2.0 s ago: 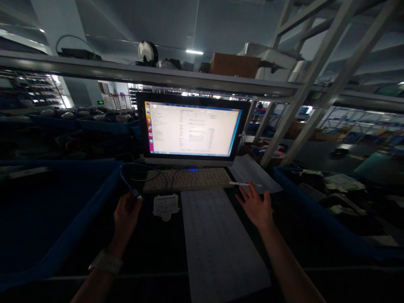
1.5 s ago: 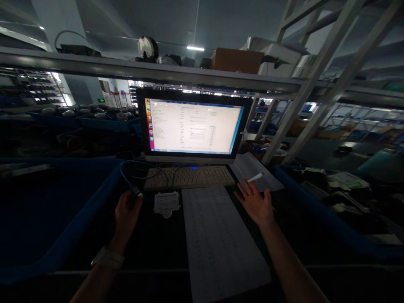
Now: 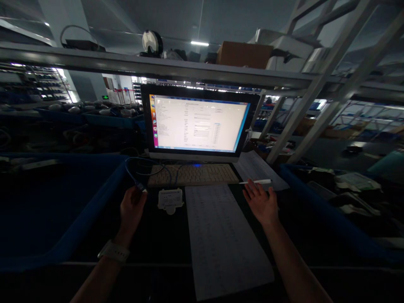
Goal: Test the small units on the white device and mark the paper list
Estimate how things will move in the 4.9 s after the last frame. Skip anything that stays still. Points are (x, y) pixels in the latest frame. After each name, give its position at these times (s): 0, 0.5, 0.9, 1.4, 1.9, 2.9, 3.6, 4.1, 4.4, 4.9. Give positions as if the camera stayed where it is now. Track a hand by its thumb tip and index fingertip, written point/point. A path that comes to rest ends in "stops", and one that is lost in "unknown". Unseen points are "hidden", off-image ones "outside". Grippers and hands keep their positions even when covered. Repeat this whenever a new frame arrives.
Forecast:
white pen: (256, 182) (248, 179) (258, 180) (247, 178) (255, 186) (260, 184) (254, 179) (253, 191) (253, 190) (249, 187)
right hand: (270, 185)/(257, 182) (269, 186)/(256, 180) (271, 186)/(256, 180) (271, 187)/(255, 180) (269, 187)/(254, 180) (269, 186)/(255, 181) (267, 186)/(258, 182) (256, 188)/(253, 190) (260, 188)/(256, 190) (255, 189)/(256, 191)

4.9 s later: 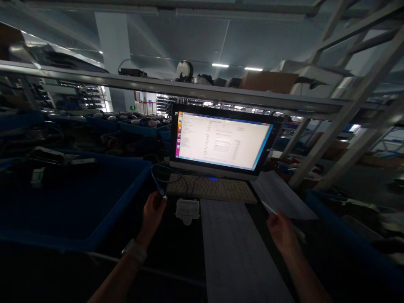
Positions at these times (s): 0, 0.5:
white pen: (270, 210) (242, 194)
right hand: (276, 212)/(278, 215) (230, 193)/(229, 195)

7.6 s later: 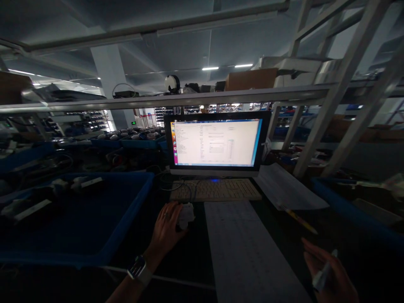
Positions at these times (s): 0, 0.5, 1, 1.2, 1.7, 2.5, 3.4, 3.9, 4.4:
white pen: (326, 271) (297, 230) (279, 205) (274, 203) (271, 193) (274, 204) (273, 196) (271, 193) (270, 198)
left hand: (182, 226)/(182, 207) (183, 228)/(184, 218) (182, 225)/(183, 215) stops

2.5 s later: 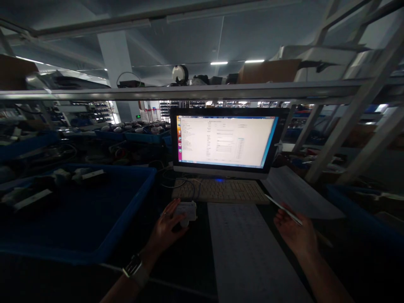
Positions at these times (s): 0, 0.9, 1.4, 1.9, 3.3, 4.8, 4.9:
white pen: (283, 210) (284, 202) (283, 198) (280, 203) (269, 198) (290, 224) (293, 228)
right hand: (293, 211)/(283, 205) (310, 207)/(285, 199) (308, 207)/(284, 200) (303, 207)/(280, 200) (305, 208)/(279, 197) (299, 211)/(297, 225) (301, 211)/(299, 228)

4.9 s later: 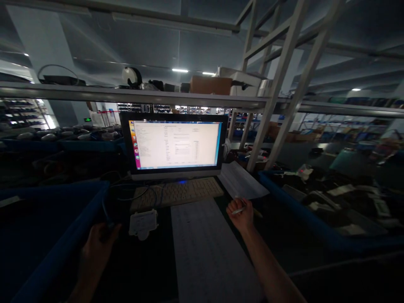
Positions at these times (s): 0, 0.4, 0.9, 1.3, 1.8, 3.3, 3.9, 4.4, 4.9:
white pen: (238, 211) (239, 211) (238, 211) (237, 210) (273, 204) (279, 214) (278, 214) (261, 211) (244, 208)
blue USB cable: (105, 212) (109, 204) (131, 189) (132, 191) (134, 192) (138, 190) (137, 189) (104, 203) (108, 203)
left hand: (121, 227)/(110, 226) (123, 224)/(114, 217) (134, 220)/(134, 213) (135, 221)/(133, 214) (135, 224)/(133, 216) (135, 223)/(135, 216) (136, 222)/(135, 215) (119, 218)/(115, 215) (121, 219)/(118, 216)
right hand: (241, 196)/(242, 210) (241, 197)/(242, 210) (241, 197)/(243, 210) (242, 196)/(242, 208) (261, 202)/(264, 198) (267, 214)/(268, 207) (267, 215)/(268, 207) unknown

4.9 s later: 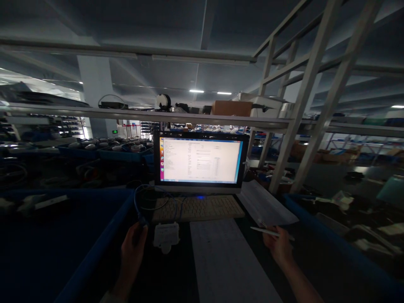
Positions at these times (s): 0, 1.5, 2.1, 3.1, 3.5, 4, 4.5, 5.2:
white pen: (270, 233) (272, 232) (268, 224) (268, 222) (268, 221) (266, 222) (273, 225) (270, 217)
right hand: (272, 222)/(274, 234) (280, 223)/(274, 231) (278, 220)/(270, 218) (268, 227)/(270, 222) (267, 227)/(271, 223) (267, 228)/(271, 223) (283, 223)/(273, 224) (289, 220)/(275, 219)

